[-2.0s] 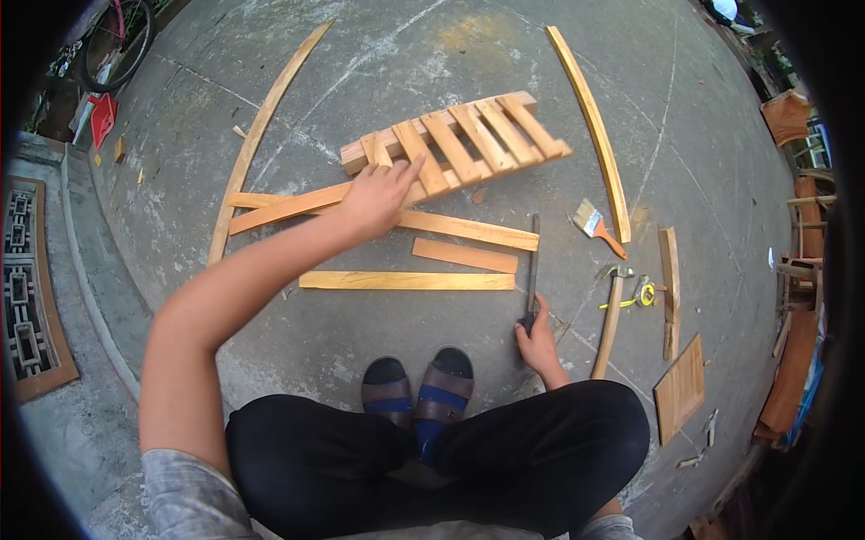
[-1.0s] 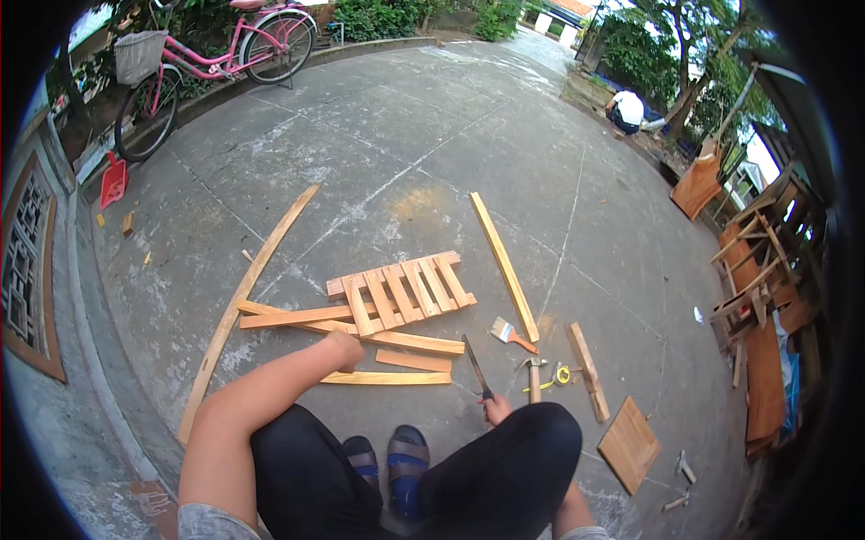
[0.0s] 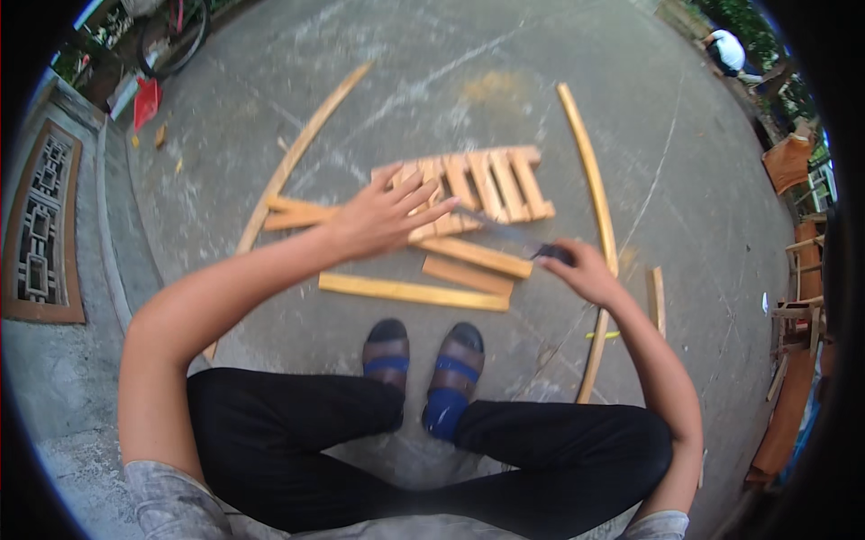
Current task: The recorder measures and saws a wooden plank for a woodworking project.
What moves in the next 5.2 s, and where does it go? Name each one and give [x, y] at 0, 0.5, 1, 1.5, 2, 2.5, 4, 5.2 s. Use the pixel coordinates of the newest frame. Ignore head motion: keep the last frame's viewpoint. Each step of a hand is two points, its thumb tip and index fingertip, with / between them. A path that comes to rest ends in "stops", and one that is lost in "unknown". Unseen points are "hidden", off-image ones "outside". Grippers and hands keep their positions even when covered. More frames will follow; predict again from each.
hand saw with black taped handle: [508, 235] [511, 210] [588, 228] [560, 186] [563, 198] [555, 206] [535, 218] [527, 236]
left hand: [413, 226]/[461, 198] [394, 236]/[443, 217] [440, 220]/[501, 255] [441, 220]/[514, 288] [454, 240]/[517, 309] [474, 318]/[488, 259] [458, 251]/[529, 341] [374, 284]/[405, 248]
right hand: [546, 261]/[555, 256] [551, 265]/[564, 270] [576, 234]/[574, 241] [544, 259]/[528, 266] [537, 297]/[532, 290] [545, 326]/[548, 309] [542, 327]/[535, 316] [531, 269]/[519, 276]

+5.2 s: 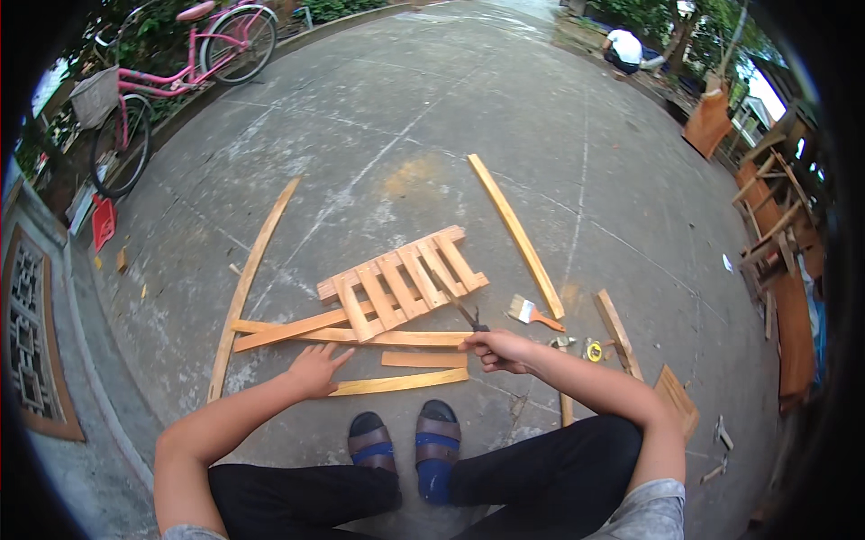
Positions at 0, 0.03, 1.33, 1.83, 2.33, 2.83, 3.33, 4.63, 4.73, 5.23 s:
slatted wooden panel: [403, 282] [403, 282] [403, 282] [403, 282] [403, 282] [403, 282] [403, 282] [401, 283] [401, 278] [391, 234]
hand saw with black taped handle: [462, 310] [462, 308] [459, 310] [457, 309] [458, 311] [457, 311] [457, 311] [498, 353] [498, 357] [496, 365]
right hand: [473, 338]/[466, 347] [474, 339]/[467, 348] [483, 350]/[478, 358] [483, 349]/[477, 358] [484, 347]/[480, 354] [483, 348]/[480, 355] [484, 347]/[480, 355] [519, 382]/[519, 382] [519, 388]/[518, 388] [516, 395]/[515, 393]

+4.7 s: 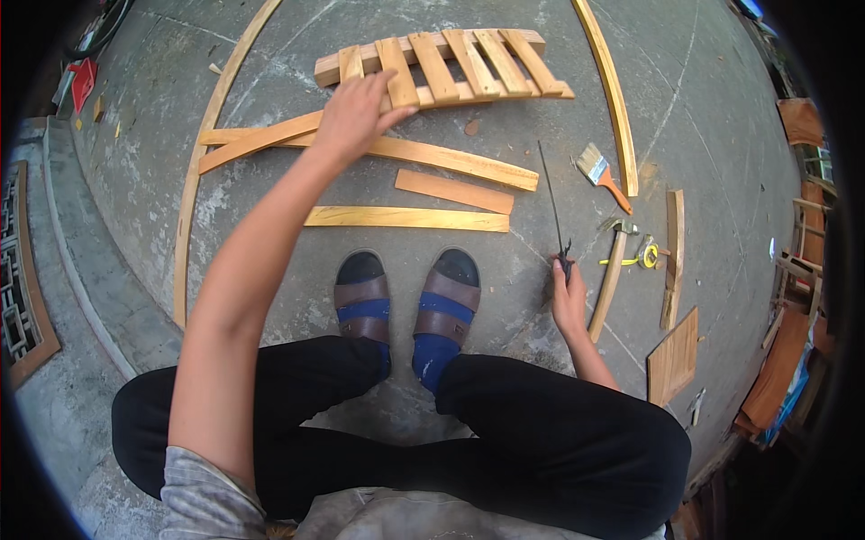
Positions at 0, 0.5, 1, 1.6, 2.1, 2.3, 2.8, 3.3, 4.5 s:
slatted wooden panel: [443, 67] [436, 7] [422, 9] stops
long orange wooden strip: [308, 123] [308, 123] [308, 123] [358, 111] [327, 125] [333, 132] [327, 133] [339, 152] [262, 197]
short orange wooden slat: [454, 192] [454, 192] [454, 192] [454, 192] [452, 188] [459, 196] [471, 222] [510, 206] [500, 231]
left hand: [415, 107]/[390, 69] [379, 6]/outside [378, 75]/[358, 49] [377, 125]/[371, 94] [365, 123]/[340, 95] [369, 131]/[344, 116] [341, 133]/[331, 120] [370, 152]/[349, 128] [383, 125]/[315, 151]
right hand: [562, 261]/[560, 258] [555, 268]/[553, 263] [567, 277]/[585, 254] [532, 215]/[545, 176] [482, 209]/[492, 180] [489, 211]/[500, 187] [514, 237]/[512, 223] [517, 245]/[515, 233] [516, 269]/[516, 260]

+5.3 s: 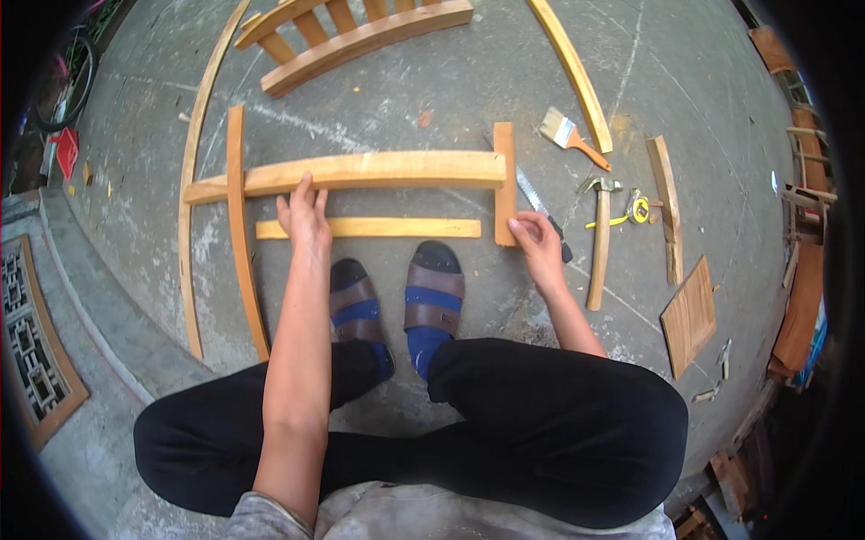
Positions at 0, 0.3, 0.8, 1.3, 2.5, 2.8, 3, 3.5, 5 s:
hand saw with black taped handle: [535, 201] [535, 201] [531, 193] [532, 182] [559, 143] [548, 90] [539, 74] [524, 72] [487, 109]
thick yellow wooden plank: [351, 170] [375, 163] [371, 101] outside [368, 78] [382, 71] [401, 77] [399, 79] [407, 61]
short orange wooden slat: [504, 186] [481, 188] stops
left hand: [317, 175]/[288, 194] [324, 163]/[325, 157] [244, 126]/[277, 110] unknown
right hand: [516, 224]/[518, 217] [555, 217]/[572, 204] [556, 230]/[573, 215] [559, 222]/[570, 215] [572, 195]/[571, 198] [557, 152]/[548, 156] [551, 126]/[544, 129] [538, 117]/[531, 119] [604, 196]/[632, 191]

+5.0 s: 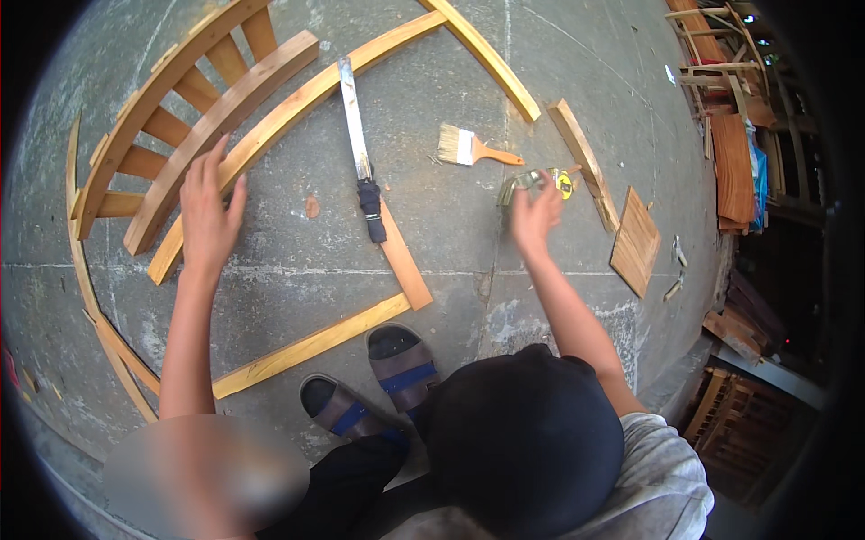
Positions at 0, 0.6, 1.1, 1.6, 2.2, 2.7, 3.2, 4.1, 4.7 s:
yellow tape measure: [561, 185] [538, 149] [242, 151] [255, 181] [291, 234] [433, 51] [465, 15] outside outside
left hand: [240, 176]/[226, 135] [249, 205]/[242, 181] [210, 173]/[205, 141] [226, 177]/[224, 183] [257, 199]/[231, 201] [113, 306]/[111, 298] [137, 245]/[130, 242] [135, 248]/[137, 243] [131, 258]/[122, 254]
right hand: [519, 190]/[545, 172] [534, 163]/[539, 134] [290, 167]/[232, 105] [298, 173]/[249, 155] [274, 213]/[282, 201] [422, 45]/[424, 55] [459, 11]/[457, 12] outside outside

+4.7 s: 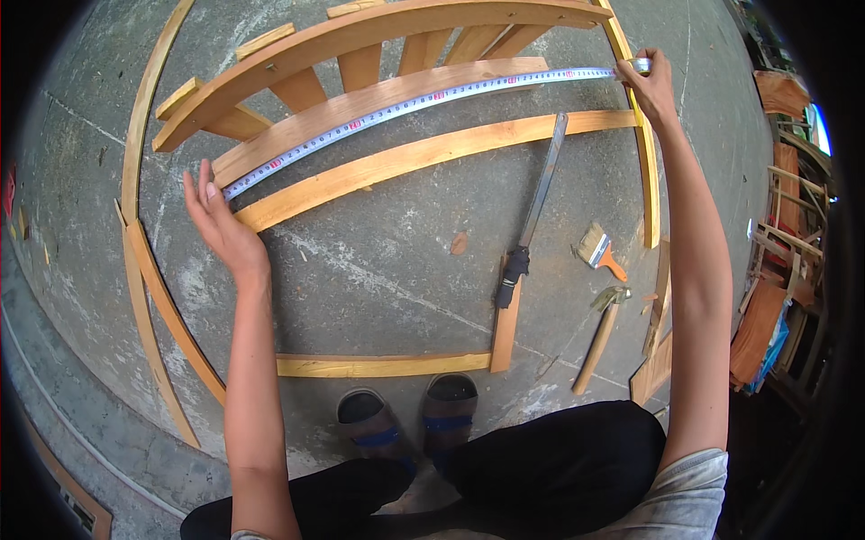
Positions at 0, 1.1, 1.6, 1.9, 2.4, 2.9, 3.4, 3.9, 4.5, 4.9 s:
yellow tape measure: [639, 66] [636, 59] [629, 64] [631, 62] [633, 63] [620, 63] stops
left hand: [210, 187]/[196, 170] [230, 177]/[207, 154] stops

